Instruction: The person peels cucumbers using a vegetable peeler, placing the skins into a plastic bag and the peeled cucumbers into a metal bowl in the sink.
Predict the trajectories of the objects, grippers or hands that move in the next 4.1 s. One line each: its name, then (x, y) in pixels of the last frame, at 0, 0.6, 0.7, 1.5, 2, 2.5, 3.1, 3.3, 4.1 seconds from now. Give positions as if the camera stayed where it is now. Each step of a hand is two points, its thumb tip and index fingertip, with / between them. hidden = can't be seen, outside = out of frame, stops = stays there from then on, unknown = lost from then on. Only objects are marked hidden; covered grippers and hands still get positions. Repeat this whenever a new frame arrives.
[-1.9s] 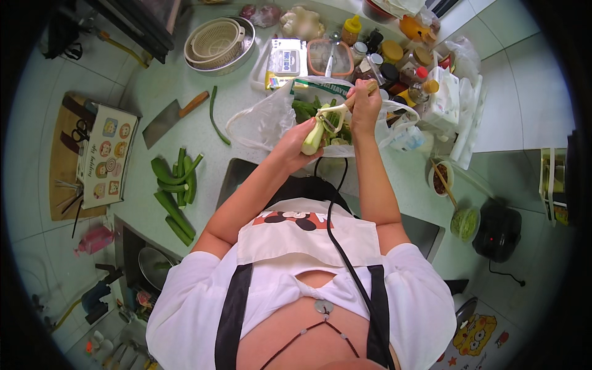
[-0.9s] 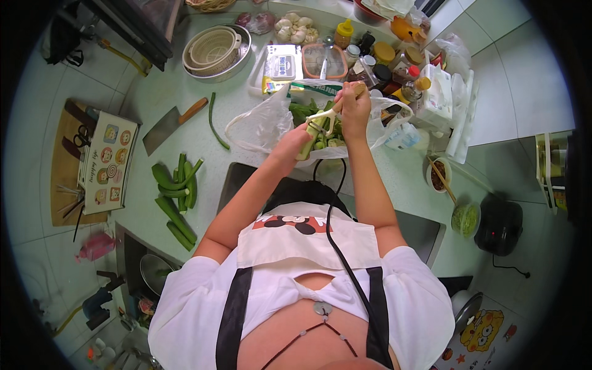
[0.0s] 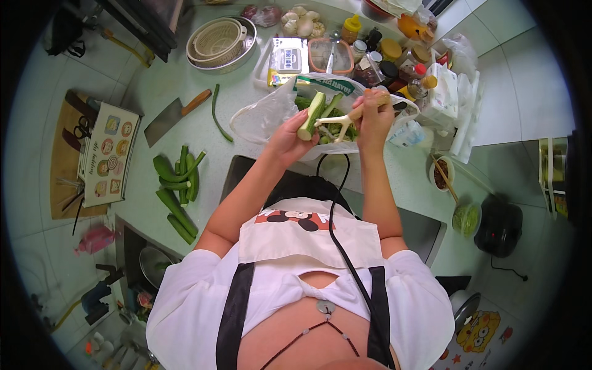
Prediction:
white vegetable peeler with wooden handle: (350, 117) (339, 114) (340, 112) (352, 97) (346, 110) (346, 108) (349, 109) (351, 108) (343, 111)
left hand: (305, 111)/(315, 106) (314, 114)/(322, 109) (315, 117)/(321, 113) (302, 119)/(312, 114) (308, 117)/(319, 115) (310, 120)/(320, 118) (309, 125)/(327, 118) (315, 127)/(330, 119) (315, 129)/(321, 107)
right hand: (369, 89)/(369, 97) (353, 88)/(355, 95) (354, 88)/(355, 94) (363, 82)/(365, 87) (360, 86)/(361, 91) (361, 83)/(363, 87) (363, 82)/(364, 86) (364, 82)/(364, 87) (354, 83)/(356, 89)

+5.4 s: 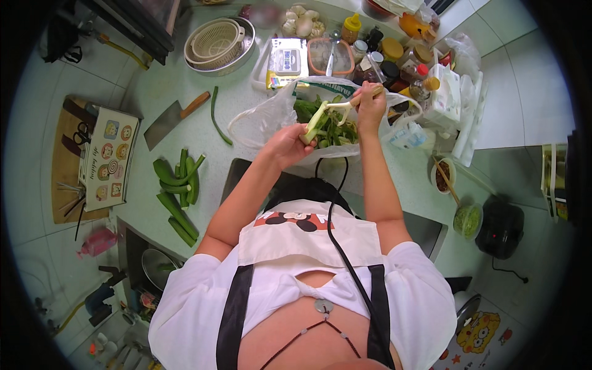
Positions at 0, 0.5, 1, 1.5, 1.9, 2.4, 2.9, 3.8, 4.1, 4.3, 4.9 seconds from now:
white vegetable peeler with wooden handle: (352, 103) (342, 108) (339, 112) (358, 105) (338, 111) (351, 109) (352, 104) (347, 107) (359, 106) (341, 112) (347, 106)
cucumber piece: (315, 124) (318, 122) (319, 124) (309, 127) (320, 127) (309, 126) (314, 132) (314, 127) (311, 134) (315, 142) (309, 133)
right hand: (368, 83)/(366, 90) (357, 85)/(357, 92) (352, 88)/(353, 94) (374, 86)/(373, 92) (350, 86)/(351, 91) (366, 86)/(365, 92) (363, 85)/(363, 91) (360, 93)/(363, 95) (375, 89)/(376, 94) (352, 88)/(355, 93) (363, 83)/(364, 89)

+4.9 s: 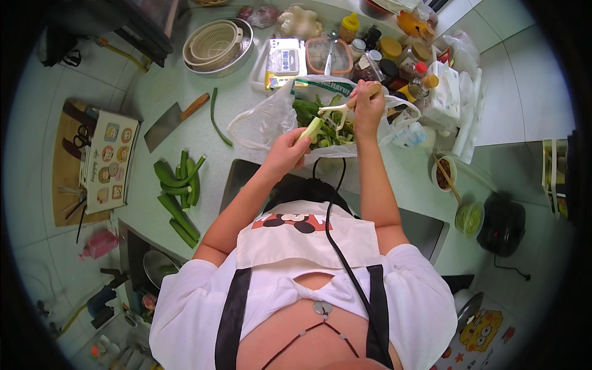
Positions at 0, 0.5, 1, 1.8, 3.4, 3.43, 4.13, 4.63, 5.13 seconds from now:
white vegetable peeler with wooden handle: (347, 105) (351, 111) (340, 119) (320, 110) (288, 164) (294, 161) (348, 128) (343, 123) (339, 121)
cucumber piece: (308, 133) (307, 132) (311, 130) (235, 172) (168, 270) stops
cucumber piece: (182, 233) (182, 233) (182, 233) (182, 233) (185, 186) (194, 179) (322, 133) stops
left hand: (310, 138)/(314, 132) (307, 142)/(307, 122) (303, 143)/(305, 124) (234, 187)/(222, 177) (173, 194)/(185, 183) (183, 187)/(196, 178) (314, 124)/(326, 123) (311, 120)/(323, 120) (311, 123)/(321, 123)
right hand: (362, 83)/(363, 88) (360, 87)/(363, 93) (326, 125)/(327, 118) (300, 106)/(300, 101) (300, 130)/(294, 127) (311, 125)/(302, 125) (357, 88)/(356, 98) (356, 88)/(355, 97) (350, 88)/(352, 96)

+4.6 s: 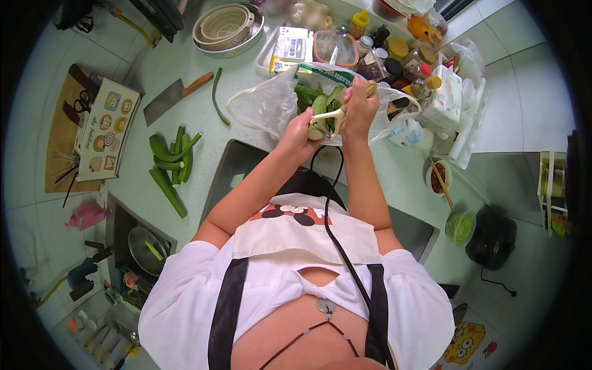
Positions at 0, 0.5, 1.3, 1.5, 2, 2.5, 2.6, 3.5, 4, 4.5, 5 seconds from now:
white vegetable peeler with wooden handle: (342, 110) (339, 108) (347, 82) (350, 89) (345, 90) (353, 108) (356, 112) (360, 125) (358, 117) (333, 113) (334, 113)
cucumber piece: (317, 117) (318, 119) (298, 117) (298, 113) (312, 107) (315, 114) (320, 114) (320, 105) (309, 116) stops
left hand: (311, 105)/(323, 107) (311, 109)/(321, 110) (288, 109)/(300, 113) (287, 105)/(299, 109) (304, 96)/(315, 97) (308, 104)/(318, 106) (314, 104)/(325, 106) (314, 97)/(321, 95) (301, 107)/(310, 111) (306, 107)/(319, 108) (305, 108)/(317, 110)
right hand: (358, 78)/(357, 86) (353, 77)/(354, 85) (348, 69)/(354, 75) (362, 71)/(366, 78) (365, 69)/(365, 76) (347, 86)/(356, 90) (349, 92)/(360, 94) (353, 110)/(363, 112) (370, 93)/(373, 100) (344, 82)/(345, 89) (345, 82)/(347, 89)

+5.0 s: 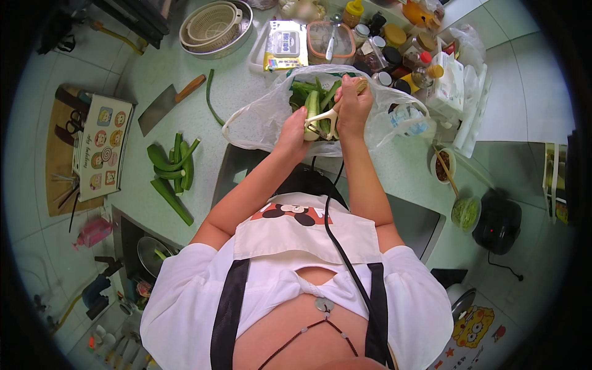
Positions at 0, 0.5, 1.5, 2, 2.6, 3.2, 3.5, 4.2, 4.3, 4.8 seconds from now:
white vegetable peeler with wooden handle: (335, 110) (340, 100) (329, 103) (337, 90) (343, 94) (346, 93) (350, 100) (334, 109) (334, 107) (340, 90)
cucumber piece: (312, 115) (308, 131) (305, 129) (297, 127) (310, 116) (302, 115) (300, 114) (310, 113) (310, 113) (307, 125)
left hand: (304, 105)/(316, 106) (303, 116)/(311, 119) (299, 117)/(308, 118) (288, 118)/(301, 122) (299, 107)/(312, 110) (293, 108)/(305, 110) (291, 108)/(303, 109) (301, 104)/(314, 104) (302, 104)/(314, 105) (300, 113)/(309, 118)
right hand: (344, 77)/(346, 84) (351, 73)/(350, 81) (339, 73)/(339, 81) (342, 71)/(348, 78) (346, 84)/(354, 85) (356, 98)/(358, 92) (365, 99)/(366, 96) (349, 76)/(346, 84) (347, 75)/(346, 84) (350, 65)/(347, 72)

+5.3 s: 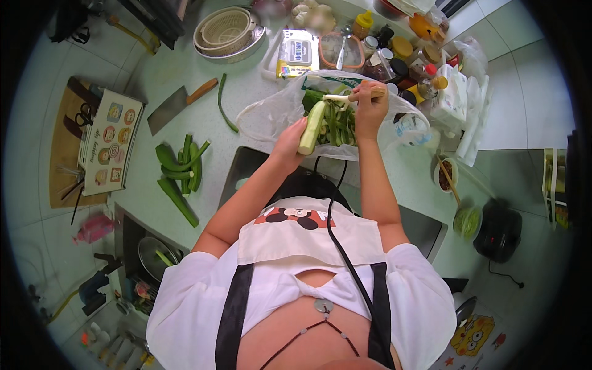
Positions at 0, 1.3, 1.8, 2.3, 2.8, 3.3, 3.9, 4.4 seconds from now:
white vegetable peeler with wooden handle: (352, 97) (343, 120) (356, 101) (344, 120) (343, 109) (341, 103) (357, 101) (353, 96)
cucumber piece: (312, 128) (317, 127) (313, 127) (323, 120) (322, 127) (312, 136) stops
left hand: (306, 118)/(315, 121) (309, 116)/(318, 118) (304, 117)/(314, 119) (315, 112)/(328, 112) (316, 117)/(325, 120) (310, 118)/(319, 125) (310, 125)/(317, 127) (313, 129)/(320, 126)
right hand: (364, 83)/(365, 88) (359, 92)/(357, 99) (373, 83)/(372, 91) (359, 89)/(357, 98) (352, 80)/(351, 88) (352, 76)/(351, 84) (371, 78)/(369, 86) (365, 75)/(364, 82)

